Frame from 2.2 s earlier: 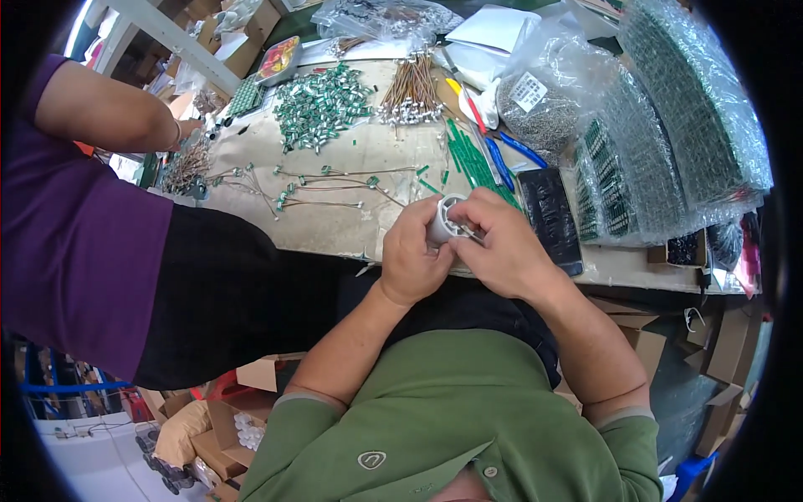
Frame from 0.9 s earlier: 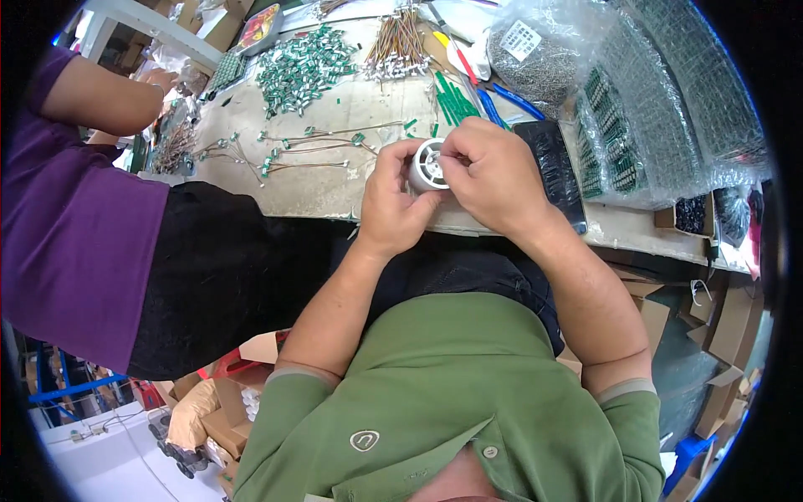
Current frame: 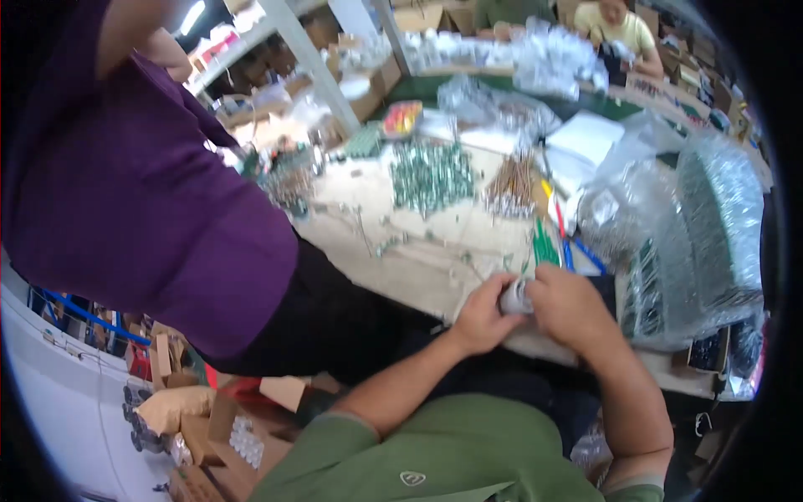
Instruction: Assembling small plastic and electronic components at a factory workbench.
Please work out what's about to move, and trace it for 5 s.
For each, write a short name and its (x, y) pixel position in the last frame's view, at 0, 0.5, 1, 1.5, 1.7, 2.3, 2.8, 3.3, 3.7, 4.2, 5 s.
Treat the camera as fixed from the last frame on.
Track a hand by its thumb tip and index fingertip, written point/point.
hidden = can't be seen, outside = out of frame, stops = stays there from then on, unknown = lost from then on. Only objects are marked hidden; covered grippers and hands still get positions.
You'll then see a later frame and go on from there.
white cylindrical plastic housing with wire: (516, 297) (514, 296) (515, 294) (511, 290) (512, 289) (511, 288) (525, 286) (536, 280) (532, 277) (529, 291) (518, 288)
left hand: (520, 320)/(517, 280) (517, 313)/(519, 279) (517, 312)/(520, 280) (515, 307)/(513, 276) (515, 305)/(510, 274) (517, 306)/(512, 275) (526, 303)/(521, 273) (535, 296)/(529, 266) (534, 292)/(527, 266) (530, 305)/(529, 273) (524, 309)/(528, 283)
right hand: (534, 304)/(539, 299) (528, 297)/(533, 298) (533, 294)/(532, 297) (530, 290)/(531, 288) (529, 297)/(532, 295) (525, 293)/(530, 289) (536, 286)/(540, 285) (547, 278)/(550, 278) (542, 295)/(542, 283) (532, 312)/(538, 297) (519, 289)/(522, 281)

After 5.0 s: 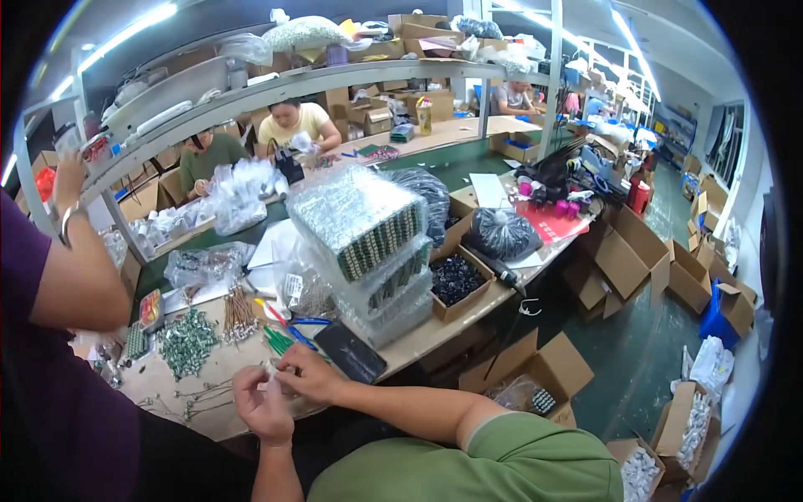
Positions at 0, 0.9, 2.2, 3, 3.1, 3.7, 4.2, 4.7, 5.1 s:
white cylindrical plastic housing with wire: (270, 374) (275, 381) (283, 383) (290, 385) (291, 385) (281, 368) (283, 360) (285, 365) (284, 374)
left hand: (275, 382)/(258, 364) (301, 427)/(269, 406) (136, 395)/(100, 349) unknown
right hand: (279, 376)/(279, 369) (280, 386)/(281, 379) (288, 395)/(286, 384) (289, 397)/(286, 378) (291, 390)/(289, 375) (295, 373)/(292, 364) (301, 344)/(282, 348) (298, 352)/(283, 356) (296, 364)/(285, 367)

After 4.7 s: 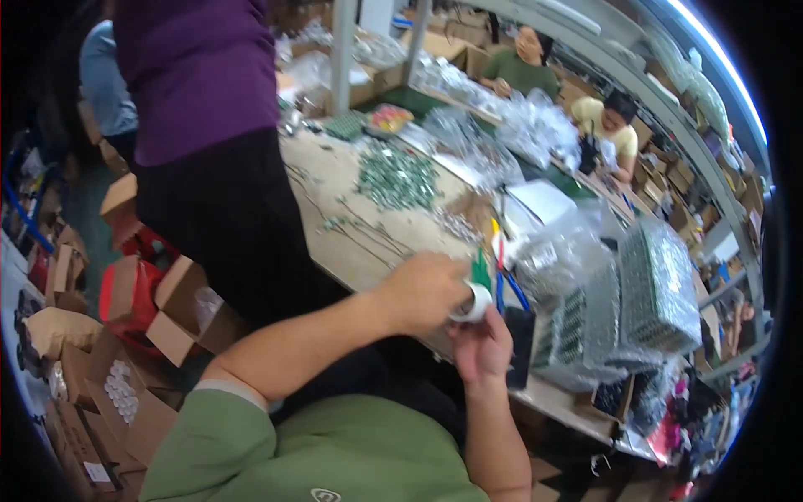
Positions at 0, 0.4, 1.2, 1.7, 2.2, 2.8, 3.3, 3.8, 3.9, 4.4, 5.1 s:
white cylindrical plastic housing with wire: (472, 302) (464, 307) (463, 306) (466, 294) hidden hidden (452, 324) (436, 327) (438, 326) (435, 305) (470, 297)
left hand: (455, 302)/(455, 293) (449, 306)/(451, 297) (444, 305)/(449, 303) (461, 277)/(464, 273) (479, 299)/(478, 299) (464, 301)/(465, 299) (463, 305)/(463, 307) (449, 297)/(456, 299) (450, 296)/(456, 299) (445, 286)/(447, 271) (460, 320)/(475, 275)
right hand: (489, 304)/(472, 290) (480, 311)/(465, 300) (485, 304)/(472, 281) (483, 297)/(472, 282) (479, 302)/(478, 297) (471, 311)/(467, 307) (470, 316)/(468, 313) (459, 312)/(459, 304) (460, 309)/(458, 303) (445, 301)/(439, 298) (476, 303)/(474, 299)

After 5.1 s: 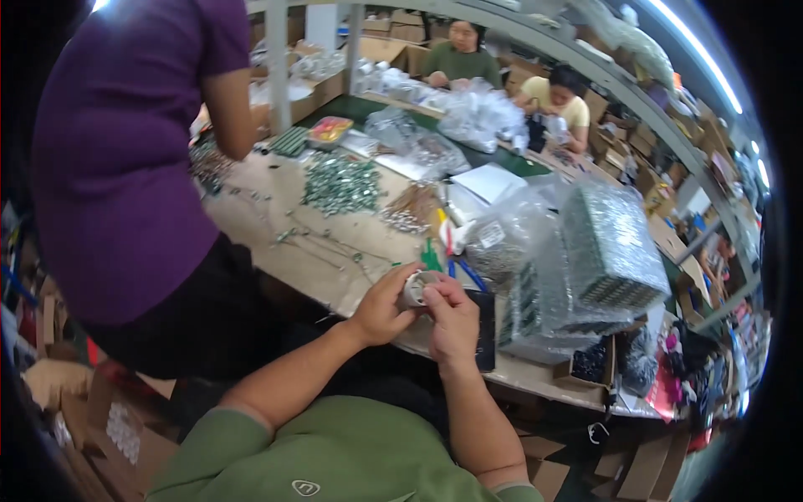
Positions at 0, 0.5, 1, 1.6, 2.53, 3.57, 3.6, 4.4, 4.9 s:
white cylindrical plastic housing with wire: (420, 289) (402, 289) (408, 290) (414, 290) (418, 291) (410, 310) (410, 309) (416, 307) (415, 304)
left hand: (415, 313)/(421, 267) (409, 308)/(405, 271) (403, 303)/(409, 269) (405, 305)/(415, 270) (404, 307)/(417, 270) (408, 321)/(410, 290) (409, 320)/(410, 289) (407, 318)/(411, 284) (407, 318)/(412, 282)
right hand: (427, 294)/(424, 290) (413, 293)/(411, 291) (413, 291)/(410, 288) (422, 291)/(421, 287) (429, 290)/(425, 288) (412, 324)/(413, 317) (411, 323)/(413, 317) (413, 316)/(413, 313) (414, 307)/(414, 304)

